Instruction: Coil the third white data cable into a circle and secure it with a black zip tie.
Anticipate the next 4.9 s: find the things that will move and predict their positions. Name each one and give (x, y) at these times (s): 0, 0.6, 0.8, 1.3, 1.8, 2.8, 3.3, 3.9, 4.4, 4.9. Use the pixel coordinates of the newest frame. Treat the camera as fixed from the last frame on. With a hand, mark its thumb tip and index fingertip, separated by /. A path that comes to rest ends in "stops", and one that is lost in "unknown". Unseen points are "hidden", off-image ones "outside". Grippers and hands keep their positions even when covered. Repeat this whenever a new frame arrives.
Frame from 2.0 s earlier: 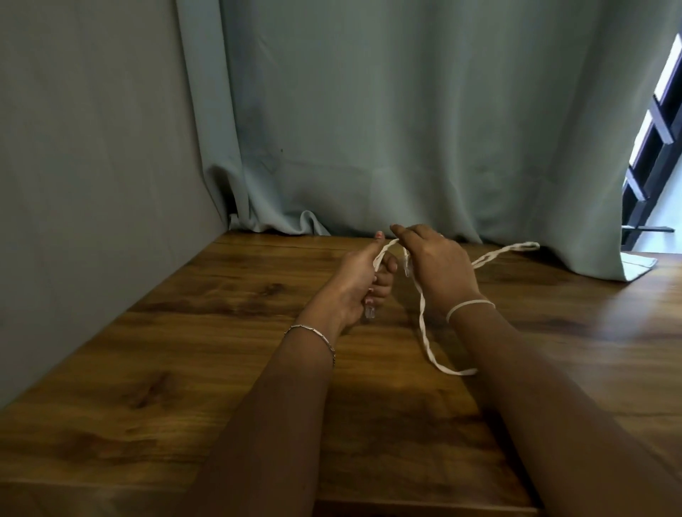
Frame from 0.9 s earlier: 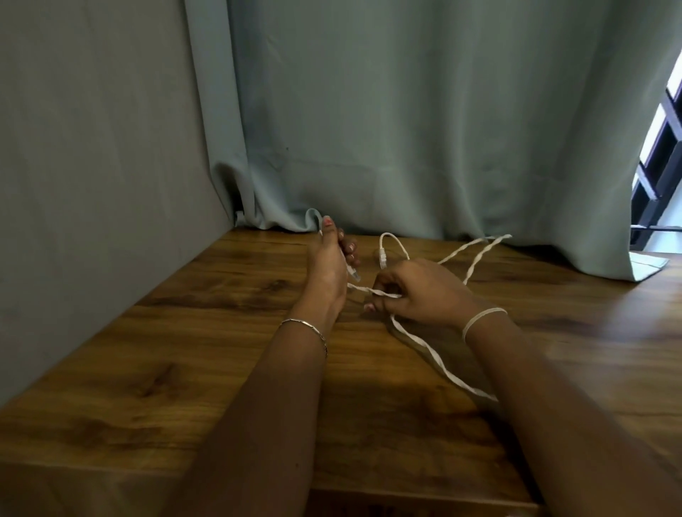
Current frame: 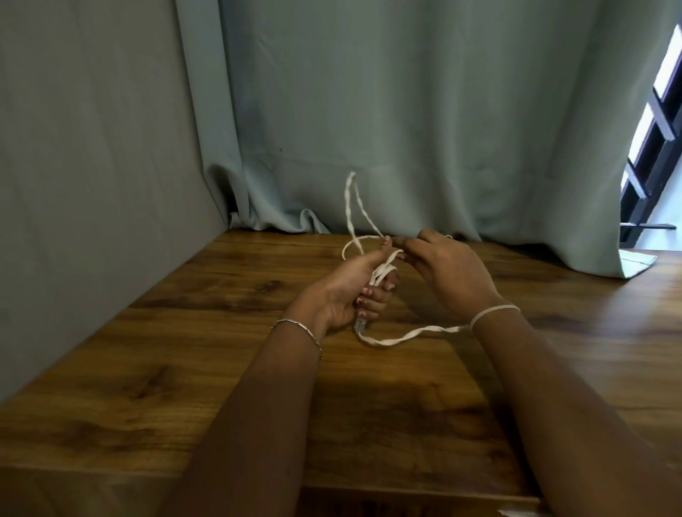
white twisted data cable: (382, 273) (336, 320) (334, 321) (334, 323) (337, 324) (360, 302) (389, 281) (352, 275) (358, 278) (382, 280)
left hand: (391, 240)/(386, 288) (335, 220)/(347, 240) (328, 220)/(342, 238) (324, 220)/(341, 234) (343, 216)/(353, 243) (385, 230)/(389, 279) (373, 219)/(375, 254) (300, 223)/(318, 232) (347, 219)/(360, 244) (391, 241)/(399, 282)
right hand: (400, 253)/(391, 241) (372, 278)/(369, 271) (361, 286)/(369, 285) (358, 291)/(371, 295) (366, 301)/(368, 306) (405, 242)/(401, 232) (391, 280)/(384, 248) (360, 292)/(361, 297) (380, 301)/(360, 276) (407, 256)/(409, 253)

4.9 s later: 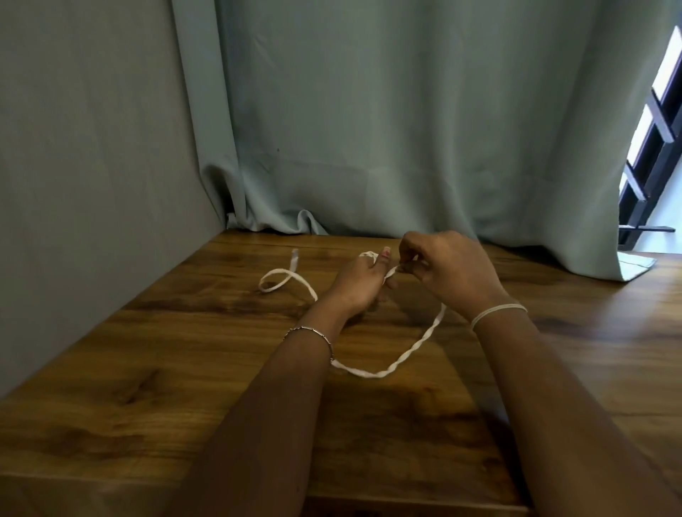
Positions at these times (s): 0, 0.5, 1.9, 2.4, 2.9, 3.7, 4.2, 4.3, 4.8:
white twisted data cable: (378, 282) (377, 287) (354, 269) (340, 254) (363, 256) (383, 285) (369, 274) (365, 271) (362, 273)
left hand: (387, 243)/(395, 285) (391, 237)/(379, 279) (339, 215)/(354, 236) (357, 222)/(371, 250) (367, 222)/(391, 242) (396, 228)/(383, 279) (361, 228)/(360, 262) (352, 227)/(354, 261) (346, 234)/(346, 262)
right hand: (403, 258)/(405, 255) (403, 242)/(416, 243) (357, 298)/(364, 300) (365, 268)/(390, 260) (392, 238)/(394, 223) (402, 248)/(401, 239) (385, 272)/(378, 210) (387, 267)/(381, 211) (405, 268)/(397, 259)

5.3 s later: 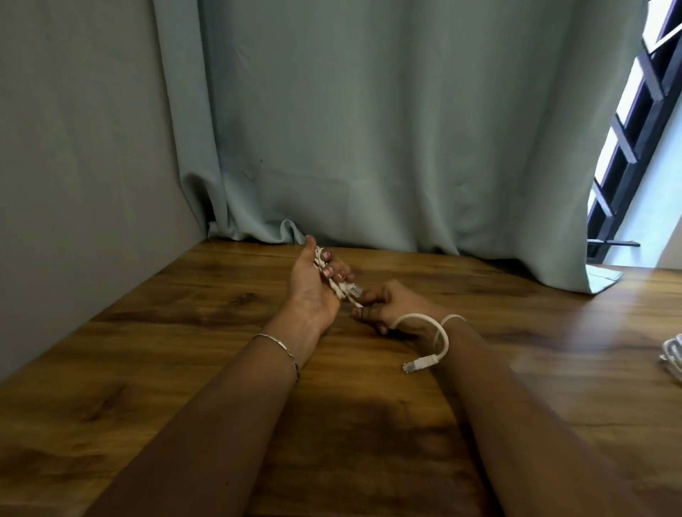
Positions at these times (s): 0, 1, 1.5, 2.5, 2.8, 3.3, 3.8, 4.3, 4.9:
white twisted data cable: (341, 284) (329, 274) (364, 288) (347, 278) (316, 271) (330, 271) (339, 267) (359, 294) (366, 288)
left hand: (313, 232)/(327, 258) (305, 227)/(326, 246) (361, 243)/(376, 294) (320, 231)/(339, 250) (281, 241)/(296, 250) (320, 225)/(338, 250) (336, 212)/(365, 256) (358, 234)/(391, 291) (368, 242)/(389, 283)
right hand: (352, 312)/(348, 314) (346, 316)/(330, 304) (396, 236)/(382, 243) (373, 276)/(377, 273) (330, 302)/(327, 291) (332, 291)/(333, 273) (338, 297)/(345, 277) (336, 319)/(334, 263) (340, 314)/(342, 270)

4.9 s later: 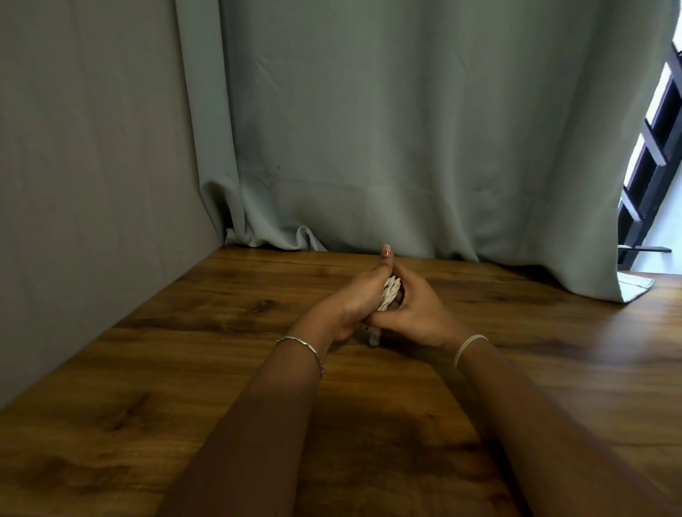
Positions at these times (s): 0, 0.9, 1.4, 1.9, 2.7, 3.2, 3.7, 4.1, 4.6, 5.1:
white twisted data cable: (389, 295) (386, 293) (388, 293) (407, 285) (391, 282) (388, 288) (395, 294) (405, 294) (405, 283) (404, 280)
left hand: (392, 248)/(413, 290) (389, 248)/(400, 282) (390, 239)/(386, 288) (439, 317)/(412, 269) (390, 286)/(395, 268) (384, 292)/(394, 271) (401, 279)/(402, 262) (403, 263)/(403, 252) (398, 247)/(404, 246) (389, 243)/(384, 243)
right hand: (363, 322)/(364, 277) (357, 315)/(366, 278) (356, 312)/(371, 281) (401, 265)/(400, 268) (394, 263)/(401, 264) (387, 277)/(393, 276) (404, 255)/(405, 266) (423, 247)/(423, 265) (429, 245)/(423, 259) (425, 246)/(402, 248)

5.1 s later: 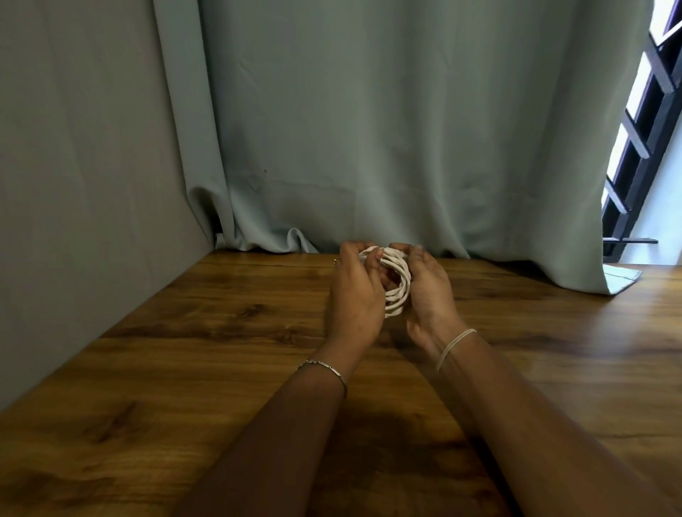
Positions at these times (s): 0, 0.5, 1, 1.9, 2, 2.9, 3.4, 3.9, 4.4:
white twisted data cable: (390, 280) (389, 277) (395, 279) (417, 289) (434, 291) (658, 376) (666, 359) (666, 353) (652, 337)
left hand: (373, 244)/(369, 244) (370, 245)/(370, 247) (373, 253)/(385, 248) (411, 262)/(415, 263) (430, 265)/(439, 262) (639, 352)/(628, 344) (646, 335)/(644, 330) (651, 328)/(635, 322) (632, 314)/(626, 310)
right hand: (410, 246)/(387, 249) (391, 255)/(395, 246) (393, 255)/(404, 250) (422, 253)/(428, 260) (439, 255)/(447, 262) outside outside outside outside

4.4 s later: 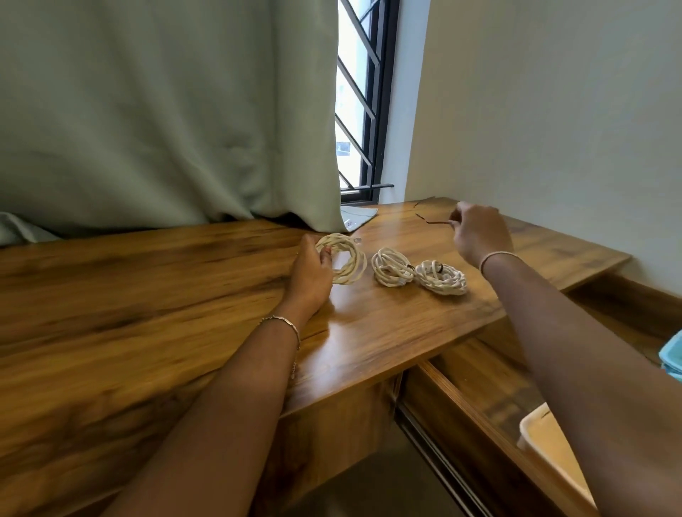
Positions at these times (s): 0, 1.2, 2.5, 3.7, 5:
white twisted data cable: (341, 259) (49, 302) (39, 301) (39, 303) (29, 309)
black zip tie: (423, 213) (48, 229) (41, 291) outside outside
left hand: (326, 244)/(325, 243) (7, 290)/(23, 283) outside/(11, 273) (6, 253)/(25, 262) outside
right hand: (456, 217)/(455, 218) (90, 234)/(91, 237) (72, 282)/(69, 285) (58, 287)/(46, 275) (21, 268)/(17, 263)

